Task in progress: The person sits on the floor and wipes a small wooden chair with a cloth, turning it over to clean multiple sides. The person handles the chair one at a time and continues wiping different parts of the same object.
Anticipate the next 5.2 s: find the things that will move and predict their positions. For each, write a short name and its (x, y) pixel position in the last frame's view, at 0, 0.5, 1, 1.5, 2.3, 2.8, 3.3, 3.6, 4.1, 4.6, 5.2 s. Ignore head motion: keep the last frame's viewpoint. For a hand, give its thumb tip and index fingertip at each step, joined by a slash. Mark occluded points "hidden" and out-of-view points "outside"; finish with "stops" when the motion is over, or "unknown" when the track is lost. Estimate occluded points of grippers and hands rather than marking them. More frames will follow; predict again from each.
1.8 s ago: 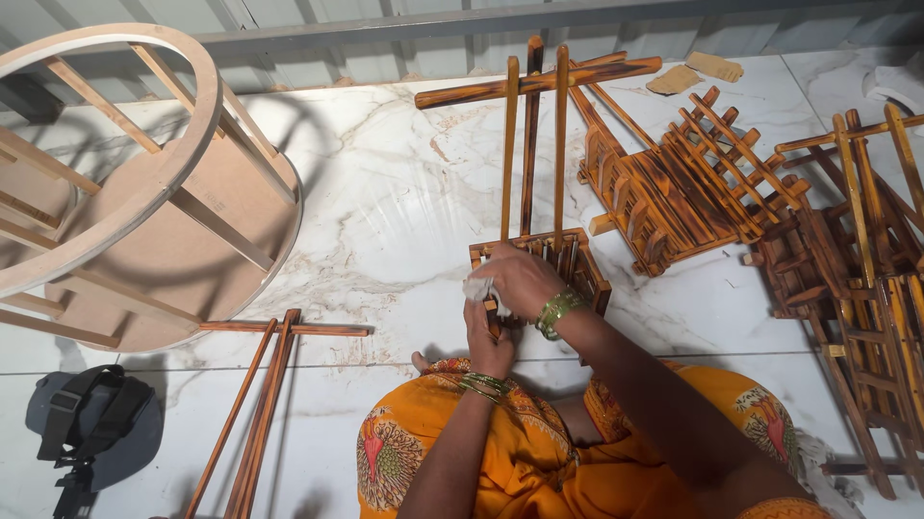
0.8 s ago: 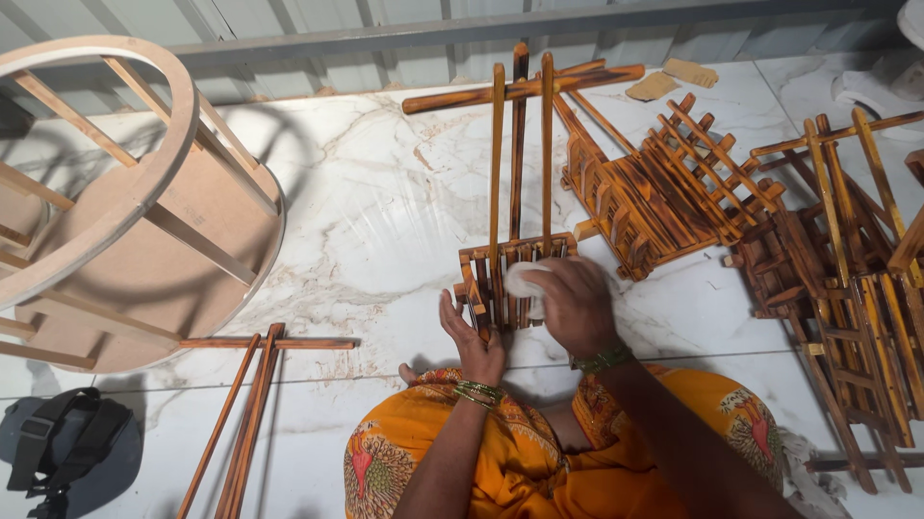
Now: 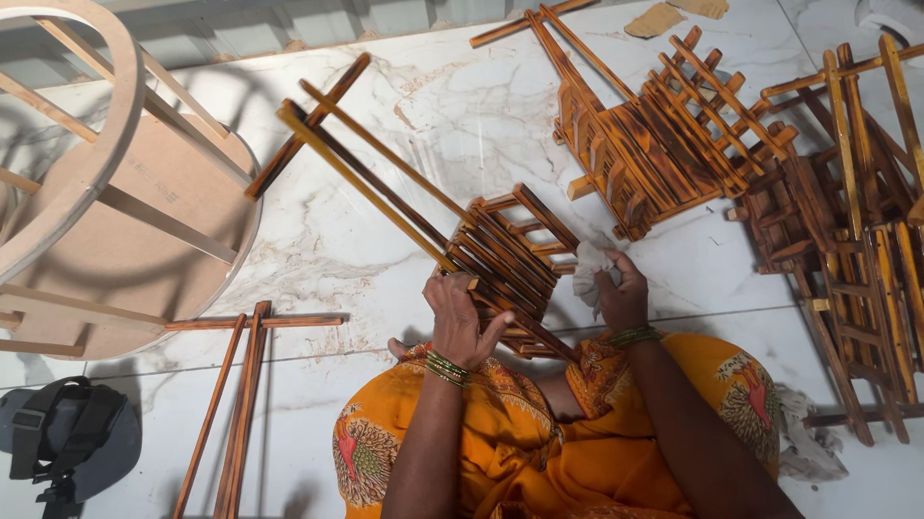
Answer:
small varnished wooden cart-shaped chair with long poles: (501, 267) (517, 266) (518, 256) (503, 240) (519, 226) (523, 231) stops
small off-white wiping cloth: (591, 270) (606, 259) (597, 263) (560, 233) (529, 258) (584, 231) (592, 236) (600, 245) (574, 262) (603, 249) (594, 270)
left hand: (513, 314)/(474, 277) (498, 282)/(468, 275) (507, 293)/(485, 292) (501, 289)/(484, 275) (511, 283)/(494, 280) (513, 286)/(496, 282) (511, 288)/(494, 283) (505, 281)/(493, 268) (508, 283)/(500, 266) stops
right hand: (592, 263)/(594, 246) (615, 278)/(614, 246) (609, 282)/(599, 256) (570, 243)/(558, 220) (547, 269)/(526, 249) (603, 237)/(587, 219) (610, 235)/(591, 224) (602, 248)/(604, 228) (576, 268)/(582, 251) (612, 243)/(621, 233) (595, 272)/(595, 259)

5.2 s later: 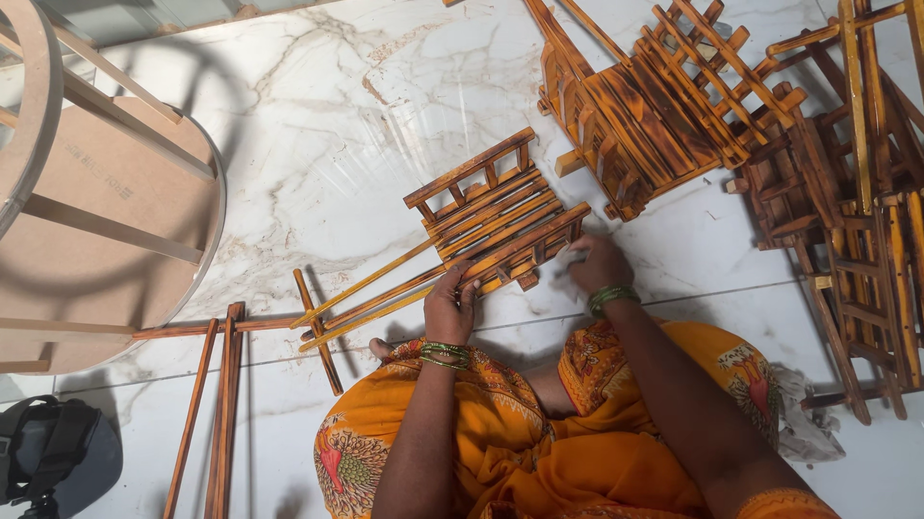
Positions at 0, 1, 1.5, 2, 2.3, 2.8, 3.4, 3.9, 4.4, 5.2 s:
small varnished wooden cart-shaped chair with long poles: (492, 223) (494, 224) (494, 225) (497, 228) (489, 236) (500, 248) (501, 255) (514, 243) (515, 232) (515, 231)
small off-white wiping cloth: (569, 261) (543, 260) (540, 285) (543, 287) (569, 288) (550, 314) (543, 315) (546, 302) (566, 268) (543, 271)
left hand: (475, 282)/(469, 263) (477, 287)/(473, 265) (477, 286)/(472, 266) (481, 288)/(471, 264) (469, 276)/(448, 251) (435, 262)/(429, 242) (428, 255)/(407, 232) (490, 291)/(425, 234) (481, 267)/(443, 232) (472, 262)/(447, 229)
right hand: (570, 264)/(570, 249) (553, 267)/(550, 256) (546, 282)/(537, 267) (555, 285)/(548, 279) (573, 279)/(569, 264) (535, 286)/(527, 260) (534, 287)/(525, 257) (559, 271)/(544, 245) (567, 261)/(569, 244) (549, 262)/(548, 244)

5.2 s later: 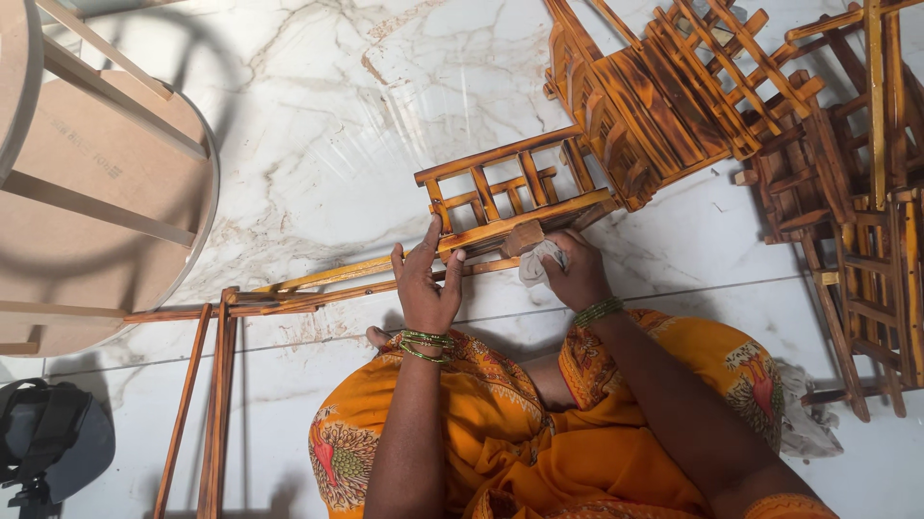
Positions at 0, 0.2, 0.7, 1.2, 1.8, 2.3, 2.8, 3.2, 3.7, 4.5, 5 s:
small varnished wooden cart-shaped chair with long poles: (510, 219) (510, 220) (511, 218) (519, 209) (513, 214) (528, 213) stops
small off-white wiping cloth: (539, 262) (552, 251) (543, 263) (540, 235) (585, 204) (556, 248) (567, 235) (566, 244) (570, 239) (576, 224) (590, 222)
left hand: (464, 252)/(437, 216) (464, 252)/(437, 217) (463, 251)/(437, 216) (470, 247)/(444, 212) (470, 248)/(445, 213) (477, 246)/(453, 210) stops
right hand: (546, 252)/(544, 234) (558, 253)/(556, 235) (550, 256)/(549, 240) (573, 249)/(544, 235) (604, 206)/(587, 185) (562, 260)/(549, 242) (557, 223)/(575, 210) (567, 236)/(572, 218) (571, 240)/(578, 220) (591, 235)/(580, 221) (596, 226)/(597, 213)

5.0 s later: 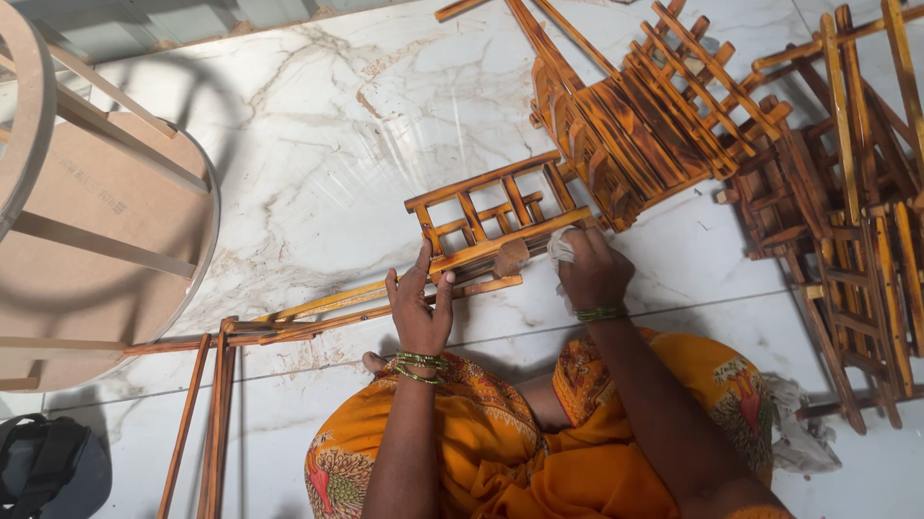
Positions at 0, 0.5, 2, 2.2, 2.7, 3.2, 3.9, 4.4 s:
small off-white wiping cloth: (560, 249) (546, 266) (563, 255) (552, 266) (555, 265) (552, 275) (531, 295) (531, 302)
right hand: (567, 253)/(566, 241) (557, 255)/(567, 246) (563, 267)/(570, 236) (563, 267)/(572, 238) (561, 263)/(572, 235) (560, 272)/(560, 244) (541, 294)/(528, 270) (527, 279)/(526, 254)

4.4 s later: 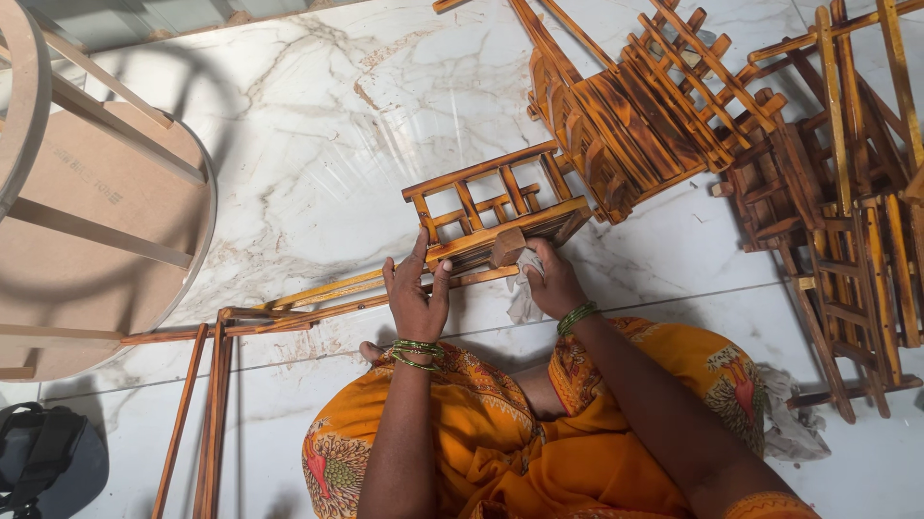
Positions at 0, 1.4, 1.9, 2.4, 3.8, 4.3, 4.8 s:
small varnished wooden cart-shaped chair with long poles: (495, 229) (486, 228) (487, 225) (490, 233) (402, 184) (437, 100) (454, 122)
small off-white wiping cloth: (524, 285) (471, 275) (474, 267) (471, 276) (552, 278) (557, 258) (564, 284)
left hand: (449, 263)/(425, 229) (420, 294)/(424, 249) (421, 296)/(424, 246) (425, 299)/(425, 249) (394, 243)/(350, 247) (459, 151)/(413, 164) (460, 232)/(433, 192)
right hand: (519, 263)/(518, 238) (486, 285)/(467, 259) (479, 299)/(467, 285) (471, 316)/(454, 299) (563, 293)/(542, 282) (565, 261)/(548, 240) (574, 253)/(566, 239)

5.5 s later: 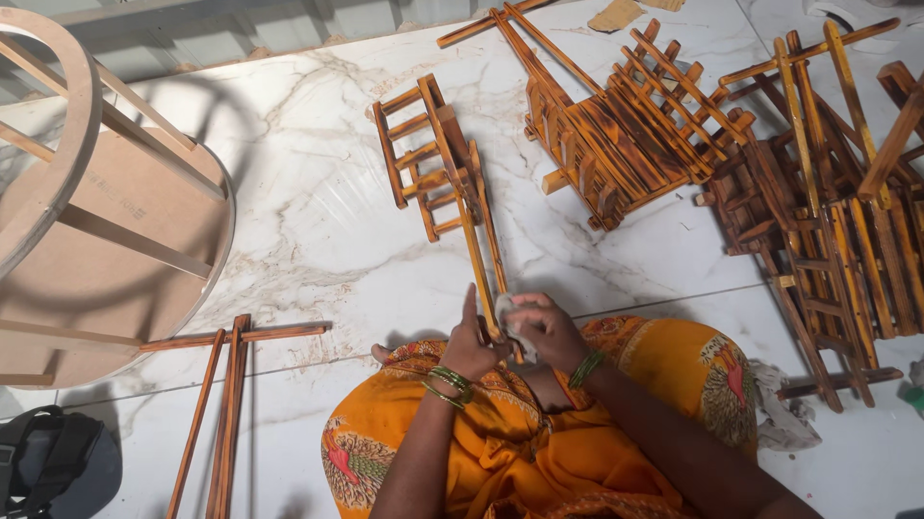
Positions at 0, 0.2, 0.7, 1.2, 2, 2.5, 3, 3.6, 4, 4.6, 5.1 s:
small off-white wiping cloth: (510, 316) (513, 317) (541, 290) (515, 285) (479, 219) (504, 258) (530, 341) (526, 315) (542, 290) (586, 234) (503, 302)
left hand: (505, 345)/(468, 286) (496, 331)/(490, 291) (492, 296)/(473, 261) (494, 307)/(466, 261) (494, 303)/(466, 257) (494, 309)/(468, 264) (499, 314)/(474, 266) (500, 313)/(474, 267) (499, 313)/(474, 269) (501, 315)/(475, 270) (506, 335)/(496, 285)
right hand: (522, 318)/(508, 314) (518, 327)/(507, 323) (546, 289)/(545, 287) (528, 291)/(511, 270) (478, 212)/(473, 211) (495, 256)/(490, 249) (521, 350)/(518, 332) (511, 311)/(514, 296) (561, 283)/(548, 256) (601, 241)/(657, 151) (509, 306)/(496, 287)

